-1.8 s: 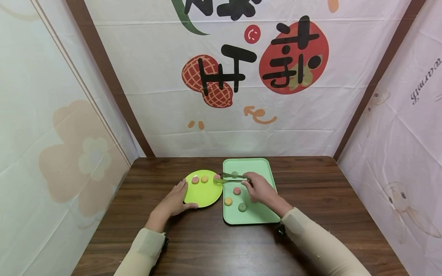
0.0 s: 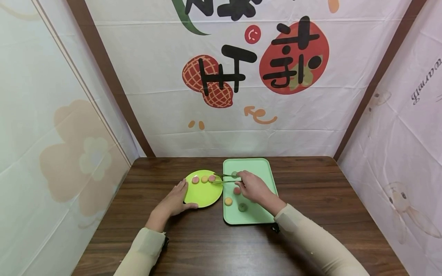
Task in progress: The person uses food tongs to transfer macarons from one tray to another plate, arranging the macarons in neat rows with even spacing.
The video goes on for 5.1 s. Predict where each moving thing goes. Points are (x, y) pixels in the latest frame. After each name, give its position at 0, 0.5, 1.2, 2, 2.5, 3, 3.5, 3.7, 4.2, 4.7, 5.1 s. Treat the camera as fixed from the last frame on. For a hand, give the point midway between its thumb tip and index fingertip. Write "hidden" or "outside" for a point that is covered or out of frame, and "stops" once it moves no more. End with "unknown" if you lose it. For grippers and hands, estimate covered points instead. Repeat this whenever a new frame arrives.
metal food tongs: (228, 179) (227, 178) (226, 178) (226, 179) (228, 179) (238, 175) (247, 174) (250, 176) stops
right hand: (226, 180) (224, 179) (223, 179) (223, 180) (225, 180) (236, 177) (245, 177) (248, 178) stops

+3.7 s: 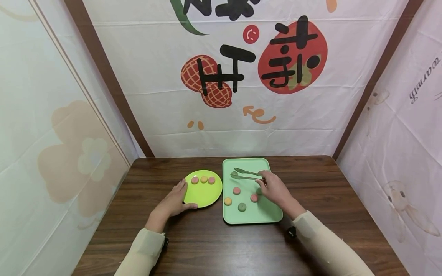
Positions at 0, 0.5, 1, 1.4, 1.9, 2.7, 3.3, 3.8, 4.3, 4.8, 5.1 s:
metal food tongs: (249, 176) (251, 177) (250, 177) (250, 177) (250, 176) (244, 176) (237, 179) (228, 182) (219, 184) (214, 186) (212, 187)
green macaron: (234, 175) (234, 175) (234, 175) (234, 175) (234, 174) (227, 175) (218, 178) (210, 181) (203, 184) (198, 186) (196, 186)
right hand: (247, 178) (249, 179) (248, 179) (248, 178) (248, 178) (243, 179) (234, 181) (227, 184) (219, 187) (214, 187) (212, 187)

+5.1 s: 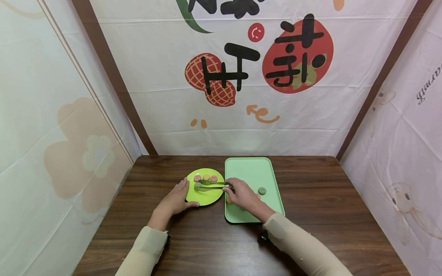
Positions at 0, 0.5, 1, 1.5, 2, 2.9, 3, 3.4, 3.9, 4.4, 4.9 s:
metal food tongs: (215, 186) (212, 186) (212, 186) (212, 185) (223, 180) (246, 181) (248, 182) (252, 186) (253, 189) stops
right hand: (214, 186) (211, 187) (211, 186) (212, 186) (224, 183) (247, 184) (249, 185) (254, 189) stops

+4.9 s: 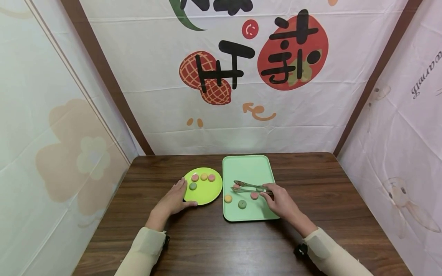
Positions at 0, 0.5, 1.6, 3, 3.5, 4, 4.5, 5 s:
metal food tongs: (251, 188) (248, 185) (233, 182) (220, 183) stops
pink macaron: (237, 186) (233, 184) (217, 181) (205, 183) (204, 184) stops
right hand: (251, 190) (248, 188) (233, 185) (219, 185) (217, 185) (217, 185) (216, 185) (220, 184)

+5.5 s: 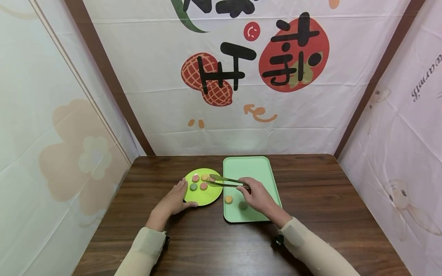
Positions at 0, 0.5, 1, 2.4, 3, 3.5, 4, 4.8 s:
metal food tongs: (227, 182) (235, 183) (241, 184) (246, 197) stops
right hand: (228, 185) (236, 186) (243, 187) (247, 198) stops

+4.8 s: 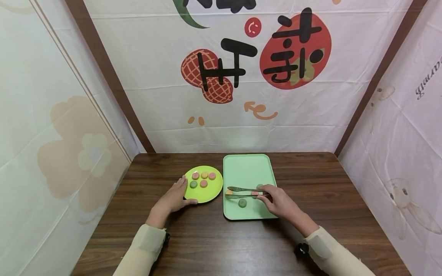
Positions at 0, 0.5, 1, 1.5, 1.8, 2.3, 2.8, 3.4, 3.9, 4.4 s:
metal food tongs: (247, 192) (246, 189) (244, 186) (239, 183) (237, 182) (233, 181) (231, 181) stops
yellow macaron: (229, 192) (228, 188) (226, 183) (222, 181) (219, 180) (216, 180) (215, 181) stops
right hand: (248, 194) (247, 192) (245, 188) (241, 184) (237, 183) (234, 182) (230, 182) stops

